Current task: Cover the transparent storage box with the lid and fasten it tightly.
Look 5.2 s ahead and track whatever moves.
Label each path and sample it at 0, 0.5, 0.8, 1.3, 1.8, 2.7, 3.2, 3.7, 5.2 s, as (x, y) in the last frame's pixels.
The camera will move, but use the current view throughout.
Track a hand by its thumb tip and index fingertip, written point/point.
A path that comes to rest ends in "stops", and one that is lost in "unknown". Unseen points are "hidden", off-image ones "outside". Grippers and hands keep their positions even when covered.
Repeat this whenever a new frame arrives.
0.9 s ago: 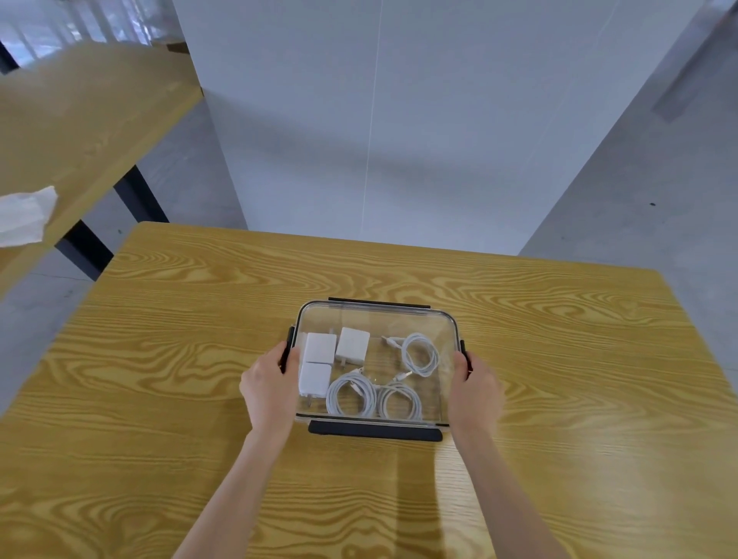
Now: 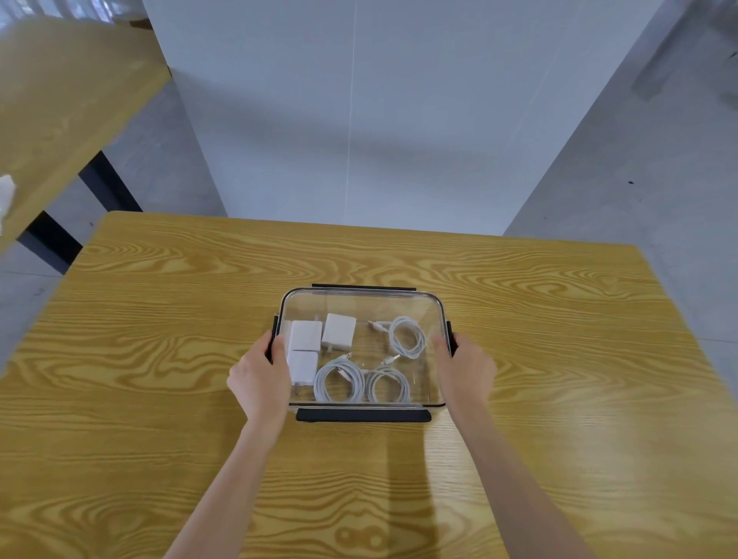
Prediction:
left hand: (272, 336)/(267, 328) (271, 337)/(270, 338) (291, 337)/(266, 324) (349, 368)/(312, 325) (376, 263)/(369, 289) (384, 280)/(377, 273) (382, 279)/(377, 275) (383, 286)/(376, 287) (337, 433)/(344, 382)
right hand: (444, 332)/(443, 351) (450, 333)/(451, 336) (445, 331)/(445, 337) (441, 333)/(451, 333) (446, 322)/(456, 315) (444, 330)/(452, 325) (442, 336)/(459, 332) (452, 337)/(453, 337) (395, 416)/(382, 378)

